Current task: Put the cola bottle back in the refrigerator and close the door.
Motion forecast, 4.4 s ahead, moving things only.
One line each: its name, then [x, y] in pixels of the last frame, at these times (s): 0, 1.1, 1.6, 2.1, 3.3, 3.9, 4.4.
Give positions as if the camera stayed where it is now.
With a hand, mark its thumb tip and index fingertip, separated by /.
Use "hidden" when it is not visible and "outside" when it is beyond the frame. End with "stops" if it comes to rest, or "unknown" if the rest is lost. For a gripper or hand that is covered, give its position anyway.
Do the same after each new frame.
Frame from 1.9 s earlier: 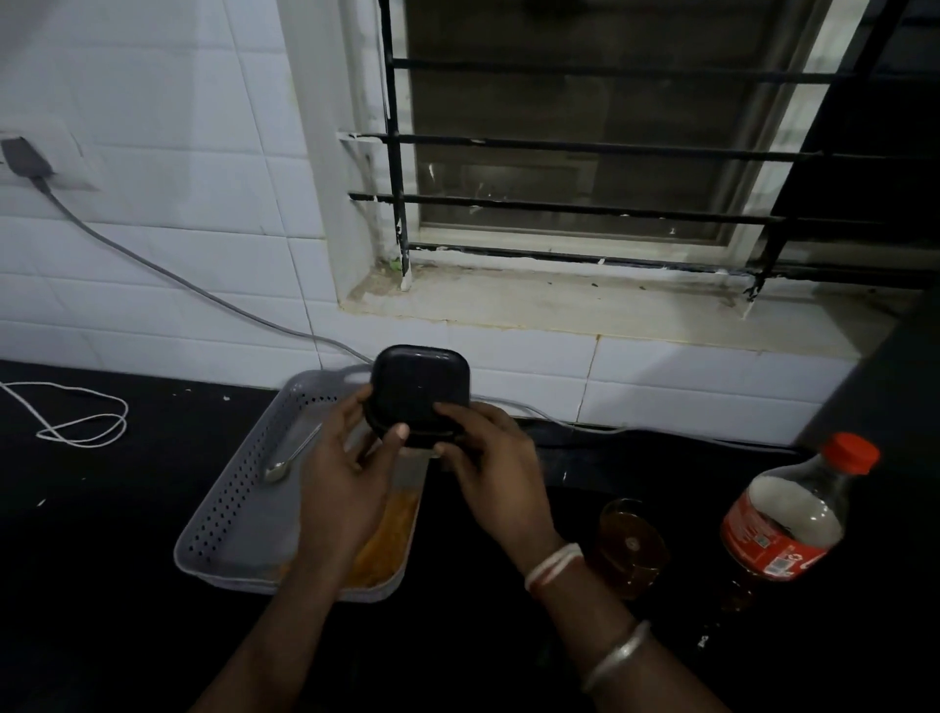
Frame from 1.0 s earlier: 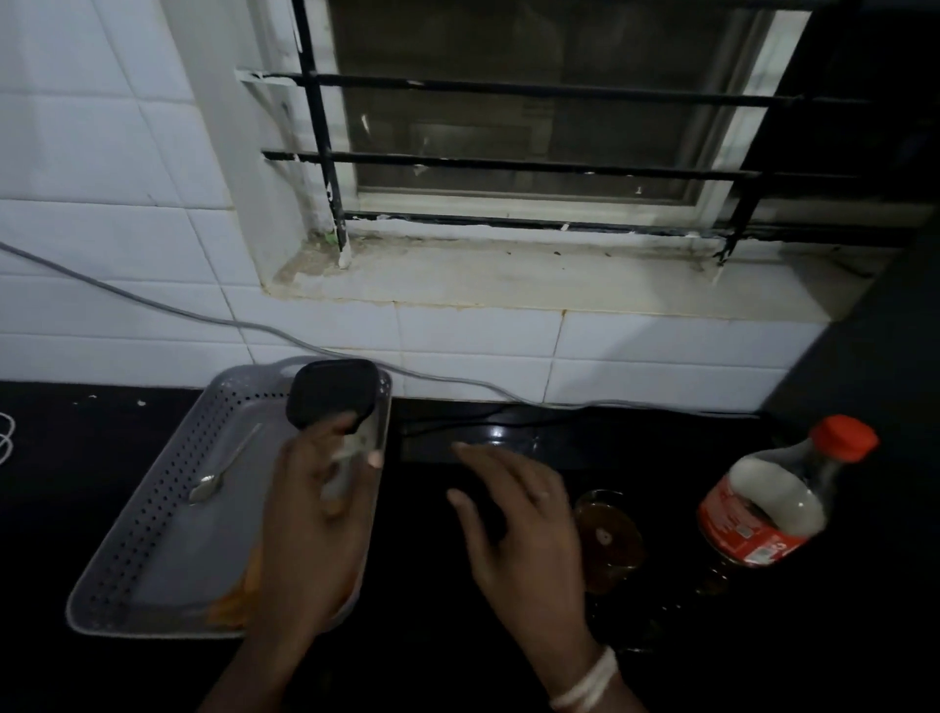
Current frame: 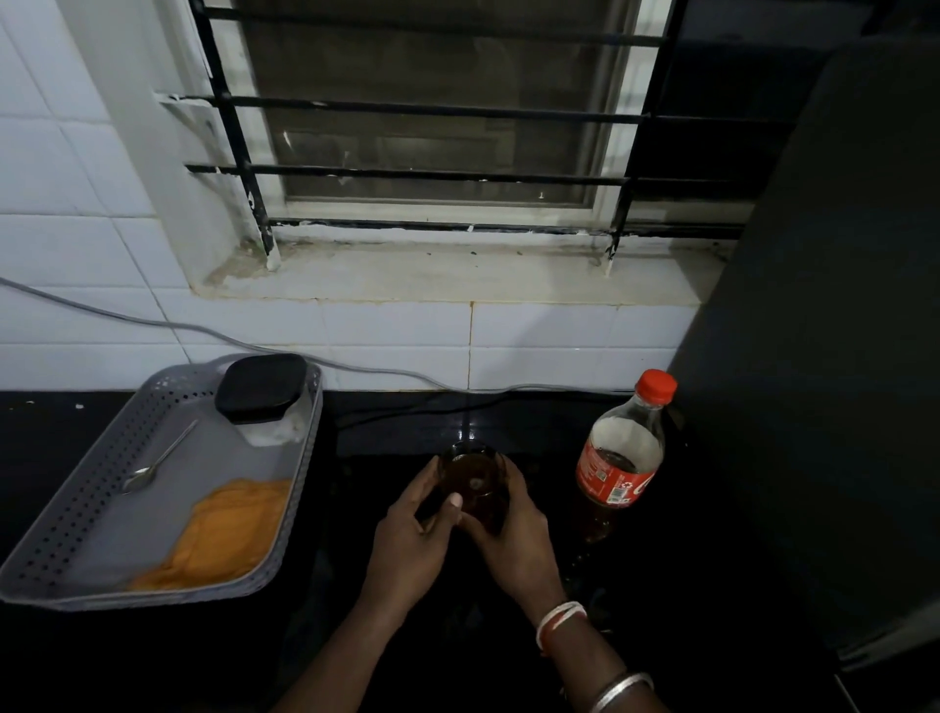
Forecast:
cola bottle with red cap: [621, 457] [676, 494] outside outside outside hidden hidden
left hand: [458, 501]/[440, 456] [719, 536]/[673, 436] outside outside outside outside outside
right hand: [455, 519]/[496, 455] [639, 540]/[737, 469] outside outside unknown

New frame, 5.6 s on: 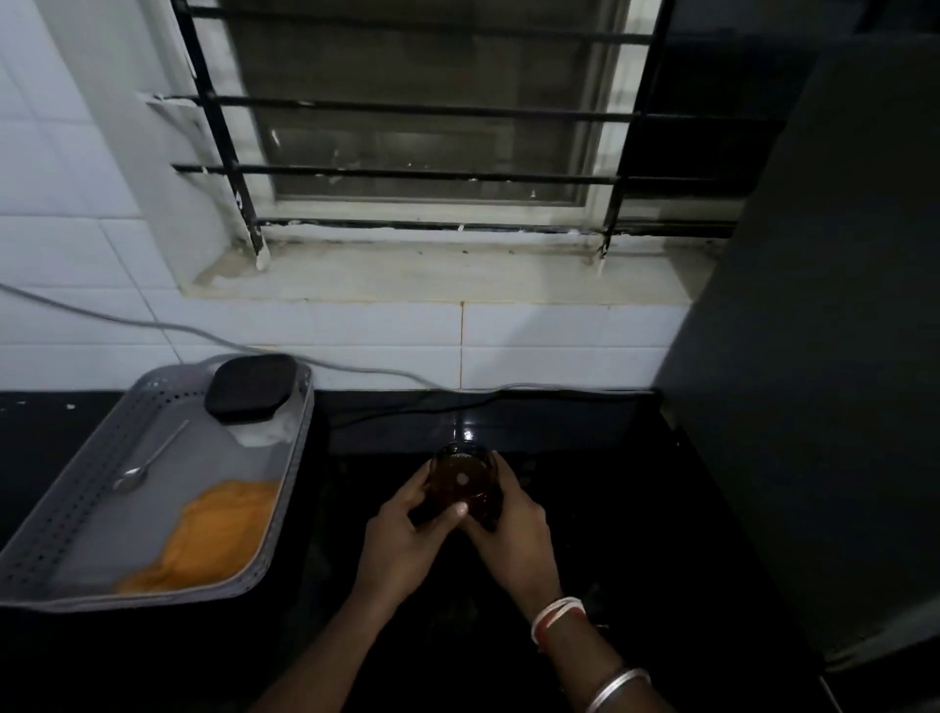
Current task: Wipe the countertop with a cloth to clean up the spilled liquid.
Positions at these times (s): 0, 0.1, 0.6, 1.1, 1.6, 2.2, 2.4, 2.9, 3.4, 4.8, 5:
drinking glass of cola: [463, 484] [469, 480] [480, 475] [478, 471] [478, 471] [478, 471] [476, 468] [418, 466] [357, 466] [394, 455] [393, 455]
orange cloth: [210, 538] [210, 538] [210, 538] [242, 509] [242, 468] [606, 531] [528, 557] [605, 500] [552, 595] [603, 499] [482, 487]
left hand: [463, 509]/[439, 457] [470, 508]/[445, 457] [447, 489]/[433, 442] [251, 525]/[233, 517] [246, 495]/[225, 508] [462, 505]/[416, 435] [495, 507]/[459, 433] [448, 501]/[408, 437] [390, 502]/[348, 438] [421, 499]/[390, 426] [424, 498]/[385, 425]
right hand: [455, 514]/[484, 450] [461, 509]/[489, 447] [476, 522]/[503, 458] [440, 559]/[460, 516] [379, 565]/[397, 528] [586, 520]/[633, 486] [474, 599]/[481, 535] [558, 508]/[580, 469] [506, 647]/[511, 579] [562, 514]/[569, 472] [433, 539]/[434, 499]

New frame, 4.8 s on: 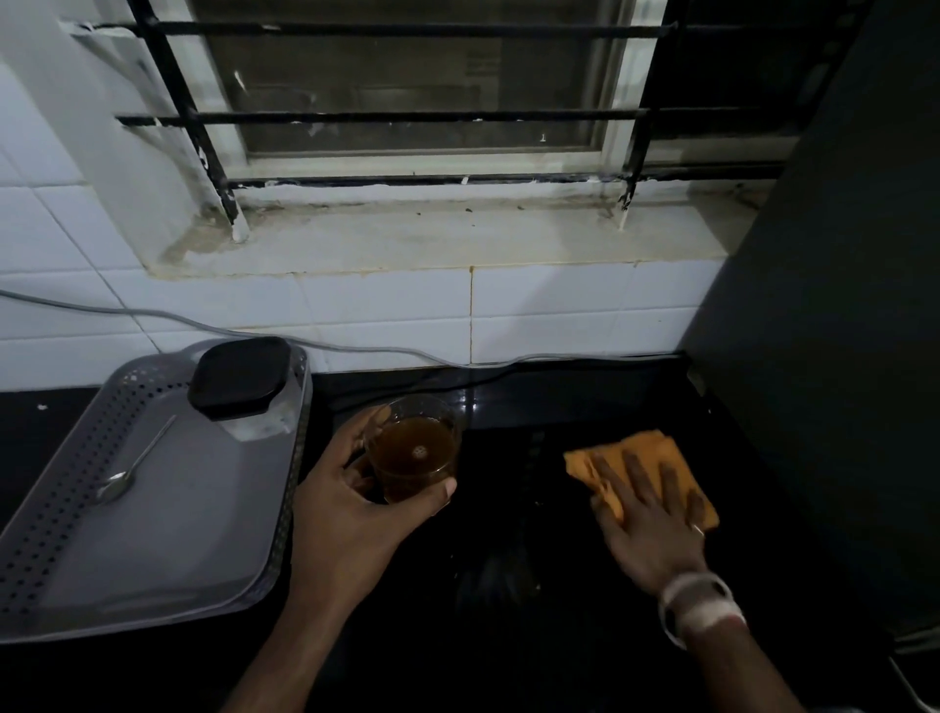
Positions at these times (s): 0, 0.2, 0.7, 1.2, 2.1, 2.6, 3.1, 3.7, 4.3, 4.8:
drinking glass of cola: [413, 451] [412, 451] [402, 456] [385, 462] [406, 441] [482, 449] [493, 454] stops
orange cloth: [642, 479] [507, 472] [624, 462] [526, 635] [515, 603] [557, 600] [641, 595] [230, 533] [205, 536] [205, 535]
left hand: [448, 499]/[406, 418] [452, 498]/[400, 417] [440, 505]/[390, 424] [425, 514]/[369, 428] [446, 487]/[396, 412] [516, 489]/[469, 423] [538, 493]/[470, 419] [183, 551]/[180, 523] [179, 568]/[174, 540] [160, 558]/[158, 507]
right hand: [596, 497]/[599, 450] [458, 534]/[454, 487] [579, 468]/[586, 428] [511, 672]/[485, 625] [490, 674]/[470, 610] unknown

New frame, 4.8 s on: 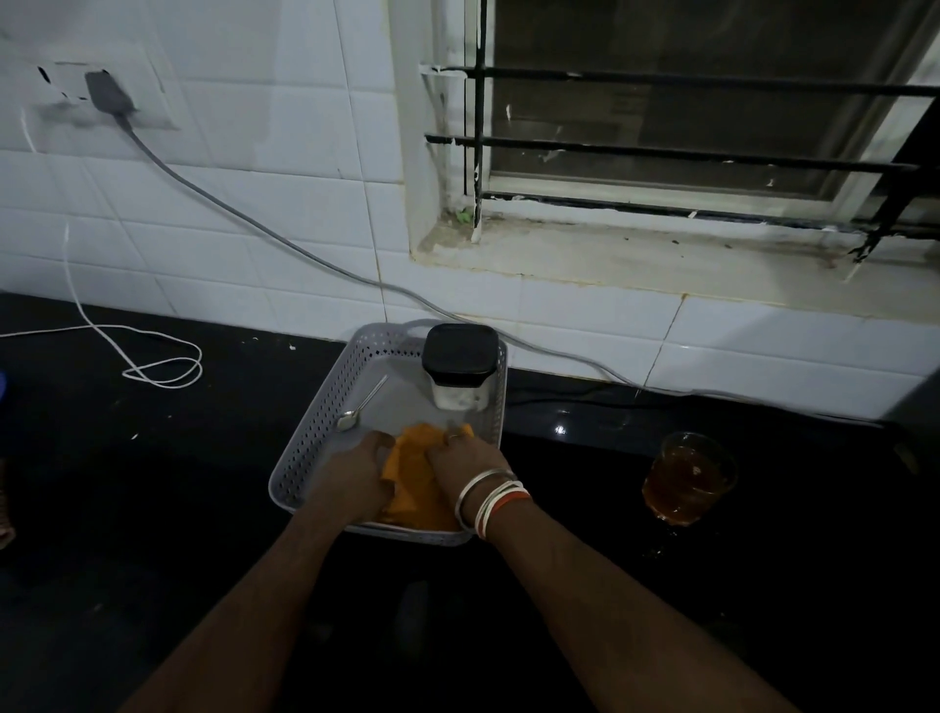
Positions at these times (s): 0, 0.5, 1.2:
orange cloth: [421, 476] [424, 474] [450, 477]
left hand: [393, 484]/[390, 443] [402, 475]/[397, 450] [682, 514]/[622, 422]
right hand: [445, 455]/[442, 444] [445, 452]/[444, 456] [673, 519]/[749, 477]

